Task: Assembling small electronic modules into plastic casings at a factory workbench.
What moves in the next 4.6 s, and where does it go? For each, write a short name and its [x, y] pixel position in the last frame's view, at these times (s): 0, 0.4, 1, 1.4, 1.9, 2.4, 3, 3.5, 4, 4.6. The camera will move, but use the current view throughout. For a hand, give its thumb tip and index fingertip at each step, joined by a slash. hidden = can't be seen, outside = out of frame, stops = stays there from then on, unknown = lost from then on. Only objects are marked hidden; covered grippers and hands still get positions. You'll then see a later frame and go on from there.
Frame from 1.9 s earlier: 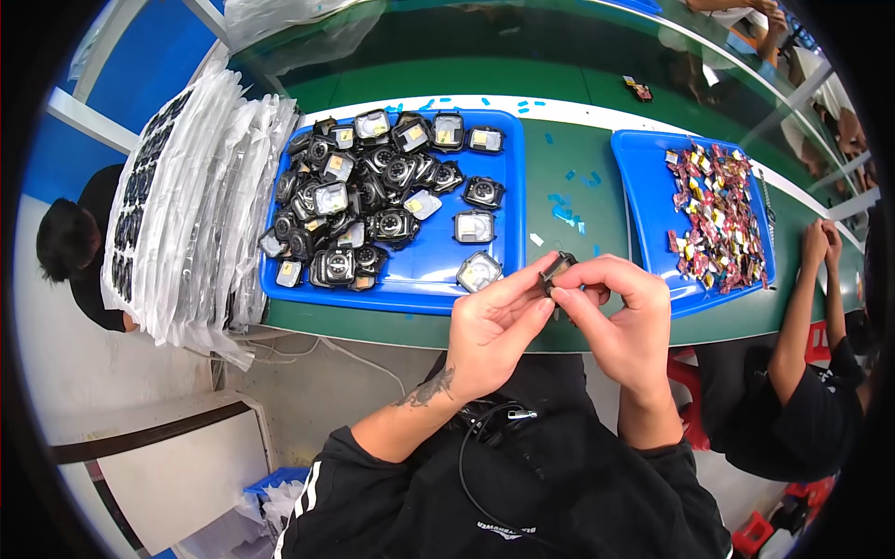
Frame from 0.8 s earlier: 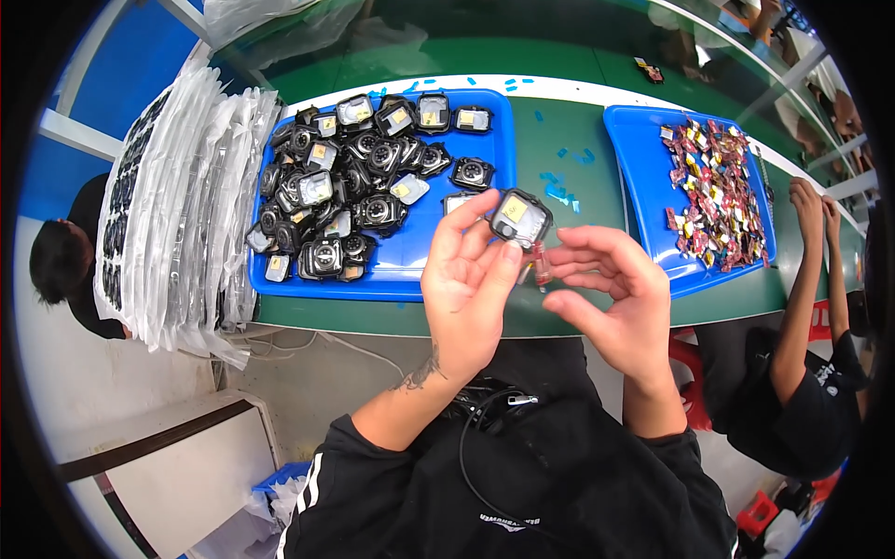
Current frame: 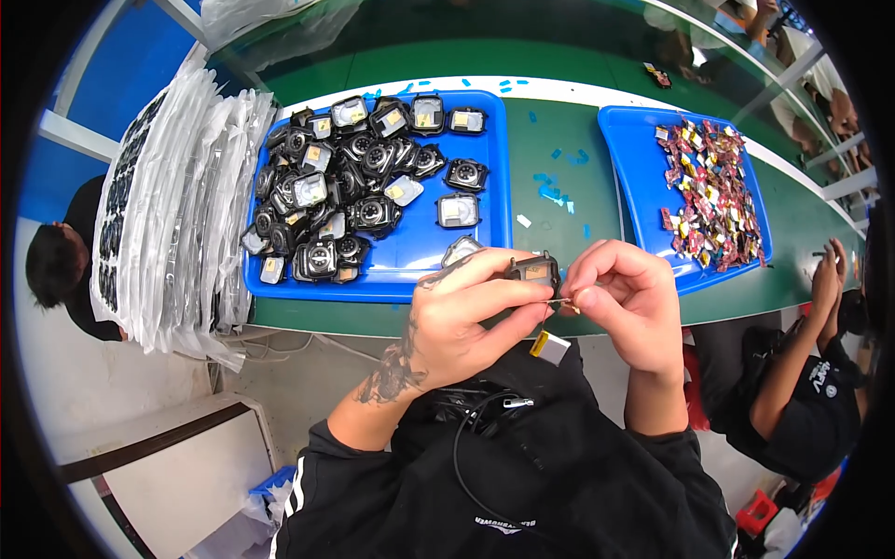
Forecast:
black plastic watch casing: [533, 274] [527, 271] [524, 259] [513, 267] [456, 256] [524, 45] [609, 42] stops
red circuit board with battery: [559, 303] [552, 293] [527, 282] [510, 286] [452, 272] [515, 48] [604, 41] stops
black plastic watch casing: [457, 211] [457, 211] [457, 211] [457, 211] [457, 211] [465, 220] [475, 232] [485, 222] [465, 236] [454, 244]
left hand: [534, 305]/[545, 285] [536, 298]/[540, 289] [523, 293]/[540, 254] [523, 296]/[539, 258] [521, 278]/[510, 203] [459, 233]/[450, 218] [474, 223]/[480, 207] [479, 227]/[473, 199] [456, 223]/[473, 209] [460, 234]/[467, 216]
right hand: [574, 297]/[575, 285] [573, 295]/[579, 273] [551, 283]/[575, 267] [547, 288]/[570, 260] [547, 268]/[565, 207] [523, 69]/[546, 52] [677, 184]/[678, 178] [684, 219]/[681, 206] [694, 225]/[694, 213] [677, 217]/[682, 204]

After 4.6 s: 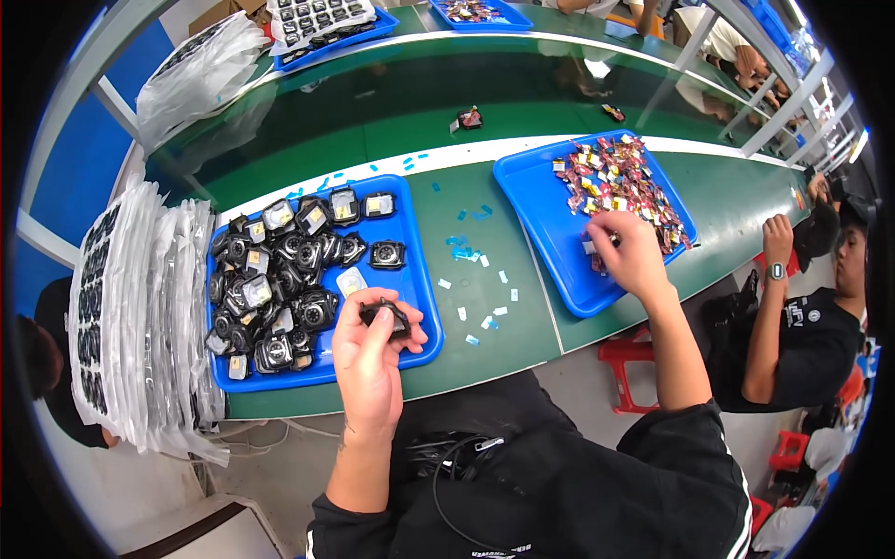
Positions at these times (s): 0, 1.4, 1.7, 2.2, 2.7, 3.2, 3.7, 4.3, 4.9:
black plastic watch casing: [385, 320] [431, 317] [431, 335] [430, 347] [414, 342] [432, 326] [404, 301] [450, 288] [447, 288]
red circuit board with battery: [600, 252] [488, 320] [484, 314] [481, 331] [470, 334] [469, 315] [513, 300] [460, 341] [458, 333]
left hand: [387, 310]/[390, 293] [474, 305]/[476, 299] [474, 321]/[468, 313] [479, 340]/[473, 328] [463, 334]/[460, 322] [473, 320]/[469, 317] [381, 284]/[411, 272] [437, 315]/[446, 267] [440, 314]/[446, 268]
right hand: [589, 236]/[590, 223] [494, 293]/[486, 276] [493, 303]/[489, 302] [488, 329]/[492, 326] [479, 266]/[478, 255] [468, 309]/[458, 291] [517, 296]/[514, 279] [460, 310]/[465, 300] [456, 309]/[459, 299]

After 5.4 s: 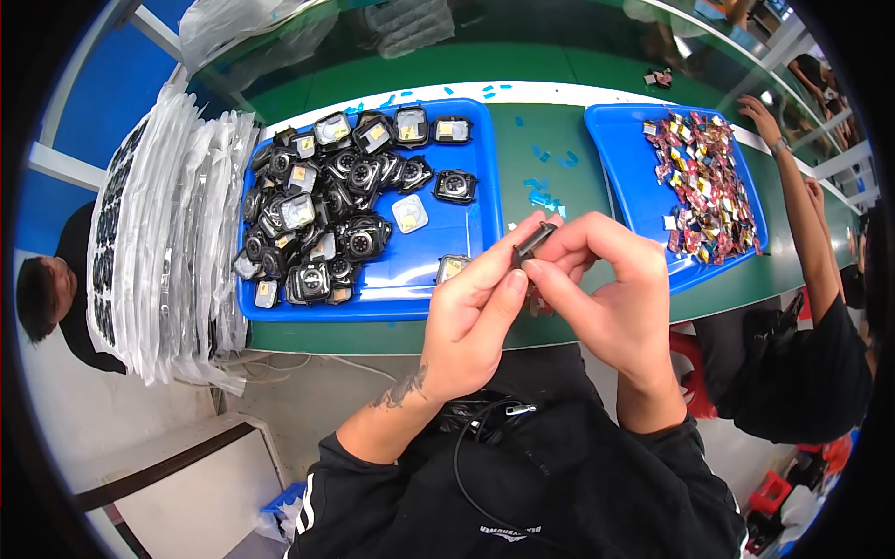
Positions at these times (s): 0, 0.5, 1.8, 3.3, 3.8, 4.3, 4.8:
black plastic watch casing: [534, 243] [542, 253] [489, 237] [498, 268] [502, 252] [513, 252] [517, 260]
red circuit board with battery: [538, 298] [543, 307] [514, 288] [532, 291] [533, 283] [524, 295] [516, 307]
left hand: [523, 273]/[533, 218] [526, 283]/[538, 227] [469, 252]/[477, 197] [518, 300]/[528, 275] [495, 284]/[503, 226] [506, 289]/[502, 227] [501, 293]/[508, 234]
right hand: [537, 267]/[548, 256] [544, 274]/[558, 271] [557, 303]/[576, 255] [534, 300]/[531, 276] [544, 294]/[542, 273] [522, 274]/[524, 266] [518, 285]/[540, 282]

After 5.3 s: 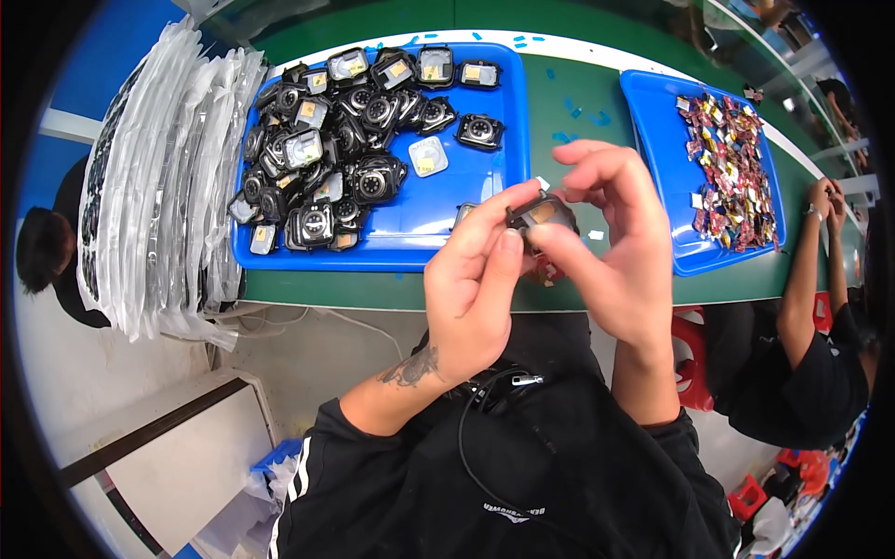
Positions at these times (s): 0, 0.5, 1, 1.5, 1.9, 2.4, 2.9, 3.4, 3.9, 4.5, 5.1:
black plastic watch casing: [543, 221] [538, 198] [533, 235] [541, 239] [550, 240] [551, 229] [546, 228] [560, 0] [589, 1] stops
red circuit board with battery: [545, 268] [555, 245] [561, 265] [571, 260] [579, 263] [561, 258] [559, 243] outside outside stops
black plastic watch casing: [373, 180] [373, 180] [373, 180] [373, 180] [373, 180] [373, 180] [373, 180] [367, 171] [362, 161] [515, 237] [518, 219]
red circuit board with battery: hidden hidden hidden hidden hidden hidden hidden hidden hidden [710, 128] [716, 161]
left hand: [513, 234]/[529, 185] [510, 232]/[543, 209] [516, 271]/[543, 247] [538, 270]/[555, 256] [548, 272]/[565, 247] [542, 286]/[561, 231] [542, 267]/[525, 165] [419, 210]/[402, 156] [383, 195]/[357, 137] [522, 234]/[531, 225] [536, 221]/[533, 177]
right hand: [543, 231]/[580, 188] [570, 261]/[580, 230] [578, 265]/[582, 254] [557, 275]/[572, 238] [564, 268]/[588, 243] [566, 263]/[607, 210] [560, 253]/[592, 182] [569, 15]/[572, 5] [583, 8]/[597, 1] [715, 132]/[723, 129] [724, 166]/[719, 156]

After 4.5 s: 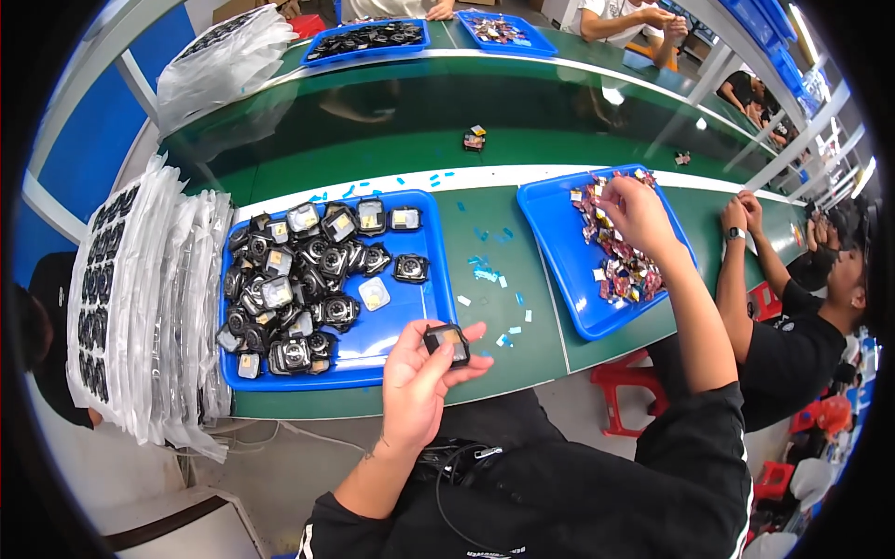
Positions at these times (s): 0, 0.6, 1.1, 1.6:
black plastic watch casing: [446, 345] [444, 333] [479, 287] [499, 304]
red circuit board with battery: [598, 204] [603, 234] [528, 303] [531, 321]
left hand: [450, 342]/[456, 334] [457, 332]/[450, 300] [520, 321]/[514, 308] [520, 332]/[514, 326]
right hand: [603, 205]/[610, 200] [610, 235]/[605, 228] [536, 302]/[539, 290] [534, 313]/[543, 308]

